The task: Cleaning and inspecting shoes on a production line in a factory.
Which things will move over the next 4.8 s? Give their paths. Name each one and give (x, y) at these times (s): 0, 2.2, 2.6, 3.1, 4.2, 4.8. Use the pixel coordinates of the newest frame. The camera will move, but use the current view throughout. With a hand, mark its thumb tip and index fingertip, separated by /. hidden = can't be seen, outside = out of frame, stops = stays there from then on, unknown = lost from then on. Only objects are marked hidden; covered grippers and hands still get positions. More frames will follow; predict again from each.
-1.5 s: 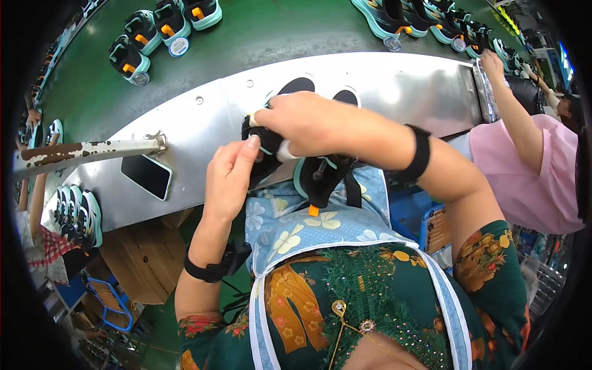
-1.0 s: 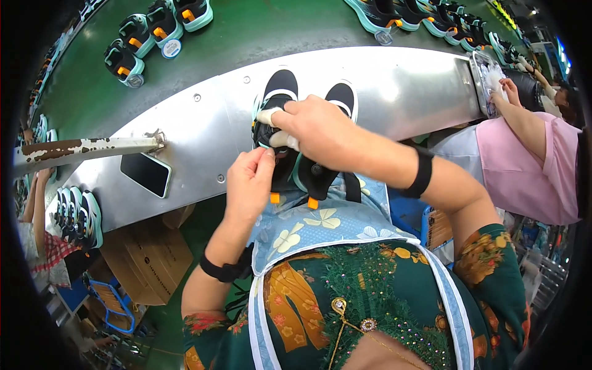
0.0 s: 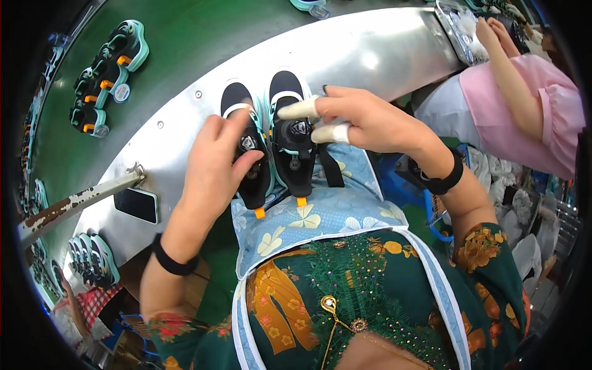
black and mint sneaker: (246, 146) (265, 154) (271, 151) (270, 146) (274, 151) (267, 150)
black and mint sneaker: (292, 134) (310, 137) (318, 133) (322, 129) (329, 134) (329, 134)
left hand: (253, 155)/(250, 135) (272, 165)/(276, 136) (281, 164)/(278, 135) (333, 197)/(336, 175) (290, 169)/(292, 134) (288, 166)/(260, 139)
right hand: (316, 142)/(287, 117) (312, 145)/(310, 121) (317, 144)/(317, 123) (327, 124)/(315, 118) (269, 110)/(253, 91) (263, 112)/(245, 91)

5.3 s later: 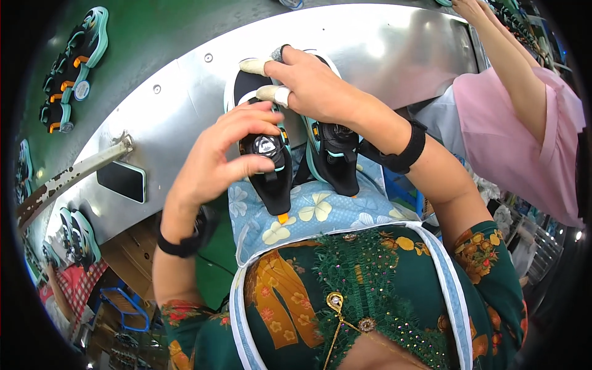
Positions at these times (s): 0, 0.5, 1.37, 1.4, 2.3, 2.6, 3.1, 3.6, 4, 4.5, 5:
black and mint sneaker: (262, 139) (263, 142) (224, 112) (219, 107) (91, 53) stops
black and mint sneaker: (331, 129) (331, 129) (282, 114) (276, 111) (126, 17) stops
black and mint sneaker: hidden outside outside outside (244, 39) (213, 77) (213, 77) (213, 77) (212, 87) (228, 109) (227, 103)
black and mint sneaker: hidden hidden outside outside (324, 24) (295, 109) (290, 126) (286, 114) (293, 141) stops
left hand: (277, 170)/(277, 142) (234, 192)/(231, 171) (255, 183)/(260, 161) (250, 181)/(253, 159) (248, 69)/(251, 53) (231, 150)/(226, 136) (259, 130)/(252, 134) (309, 144)/(305, 157) (186, 103)/(182, 99) (197, 128)/(212, 139) (216, 132)/(226, 135)
right hand: (262, 93)/(245, 67) (337, 78)/(323, 56) (334, 95)/(317, 81) (331, 95)/(315, 83) (329, 80)/(331, 64) (336, 180)/(308, 141) (317, 132)/(282, 119) (311, 130)/(300, 99) (218, 84)/(179, 58) (242, 122)/(209, 113) (230, 115)/(216, 104)

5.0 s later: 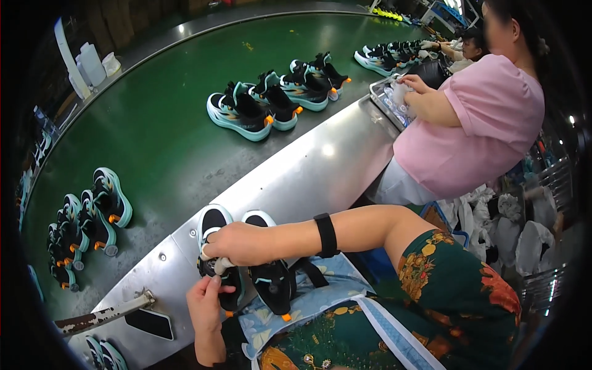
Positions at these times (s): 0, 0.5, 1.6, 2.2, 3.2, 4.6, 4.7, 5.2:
black and mint sneaker: (219, 257) (245, 280) (246, 278) (252, 275) (253, 267) stops
black and mint sneaker: (268, 268) (282, 264) (280, 261) (293, 255) (301, 252) (313, 236) stops
left hand: (218, 278)/(226, 279) (247, 300)/(244, 287) (254, 286)/(249, 264) (262, 284)/(255, 264) (301, 279)/(311, 276) (313, 258)/(319, 249) (310, 256)/(319, 249) (306, 251)/(319, 250)
right hand: (224, 265)/(212, 260) (293, 277)/(276, 265) (281, 266)/(274, 247) (292, 267)/(299, 249) (300, 249)/(285, 237) (323, 245)/(310, 229) (326, 245)/(305, 231) (320, 253)/(304, 241)

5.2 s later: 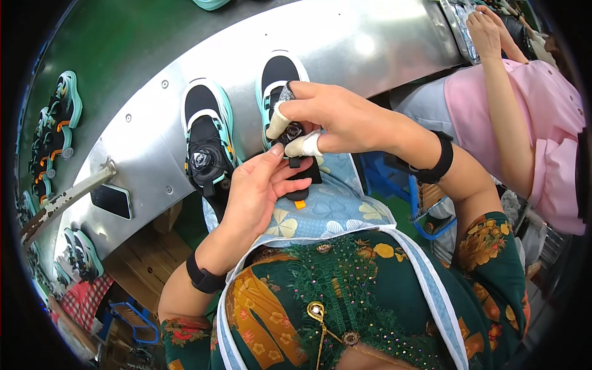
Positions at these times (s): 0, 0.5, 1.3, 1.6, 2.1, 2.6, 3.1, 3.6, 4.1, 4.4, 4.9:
black and mint sneaker: (208, 148) (208, 148) (214, 155) (211, 157) (212, 150) (207, 157) (214, 157) (209, 155) (211, 168) (211, 152) (55, 97)
black and mint sneaker: (287, 125) (288, 118) (271, 133) (271, 133) (271, 133) (271, 133) (271, 133) (271, 133) (271, 133) (275, 123) (75, 56)
left hand: (276, 144)/(297, 146) (288, 148)/(306, 142) (223, 172)/(217, 141) (220, 179)/(219, 142) (215, 168)/(209, 127) (233, 206)/(197, 137) (242, 166)/(203, 121) (245, 168)/(200, 120) (240, 170)/(196, 126) (263, 205)/(270, 169) (92, 86)/(88, 81)
right hand: (295, 152)/(276, 129) (309, 133)/(293, 109) (221, 119)/(210, 87) (221, 118)/(208, 86) (223, 113)/(211, 82) (223, 135)/(203, 109) (231, 174)/(206, 156) (232, 166)/(226, 147) (236, 156)/(214, 134) (299, 140)/(288, 93) (237, 37)/(231, 9)

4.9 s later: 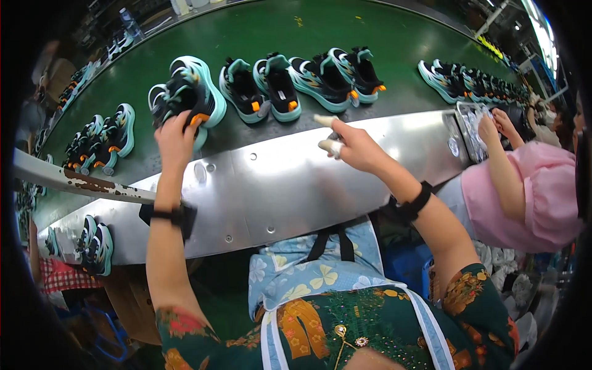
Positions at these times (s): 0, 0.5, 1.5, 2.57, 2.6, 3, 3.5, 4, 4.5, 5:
black and mint sneaker: (169, 109) (167, 134) stops
black and mint sneaker: (197, 91) (190, 116) stops
black and mint sneaker: (243, 91) (244, 98) (260, 185) (270, 215) (270, 215) (275, 206) (278, 202) (293, 229) (301, 229) (310, 231)
black and mint sneaker: (278, 88) (286, 109) (306, 225) (317, 229) (317, 229) (317, 229) (317, 229) (329, 223) (336, 220) (340, 220)
left hand: (194, 124)/(190, 117) (269, 121)/(265, 119) (280, 222)/(276, 231) (248, 197)/(249, 206) (250, 199)/(251, 207) (254, 199)/(256, 207) (281, 220)/(278, 218) (292, 231)/(297, 217) (311, 245)/(312, 221) (314, 249)/(325, 226)
right hand: (321, 145)/(318, 121) (299, 132)/(303, 123) (322, 230)/(301, 213) (286, 198)/(266, 184) (289, 197)/(270, 182) (288, 208)/(265, 191) (289, 206)/(271, 188) (334, 235)/(325, 218) (340, 233)/(345, 214) (343, 226)/(353, 209)

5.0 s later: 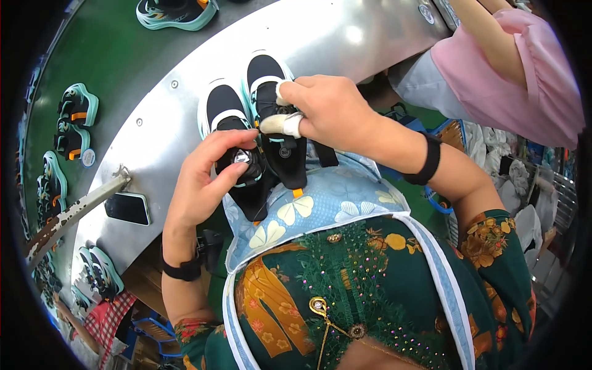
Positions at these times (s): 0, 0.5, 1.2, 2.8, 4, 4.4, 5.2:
black and mint sneaker: (235, 151) (236, 152) (233, 142) (232, 151) (231, 155) (225, 157) (233, 158)
black and mint sneaker: (276, 120) (279, 123) (285, 112) stops
left hand: (249, 171)/(252, 137) (244, 164)/(247, 135) (289, 154)/(305, 151) (247, 169)/(244, 136) (240, 184)/(231, 154) (236, 206)/(204, 142) (253, 172)/(217, 131)
right hand: (279, 127)/(285, 101) (284, 139)/(279, 115) (294, 128)/(279, 108) (236, 111)/(214, 79) (237, 114)/(217, 81) (233, 127)/(211, 102) (239, 177)/(219, 165)

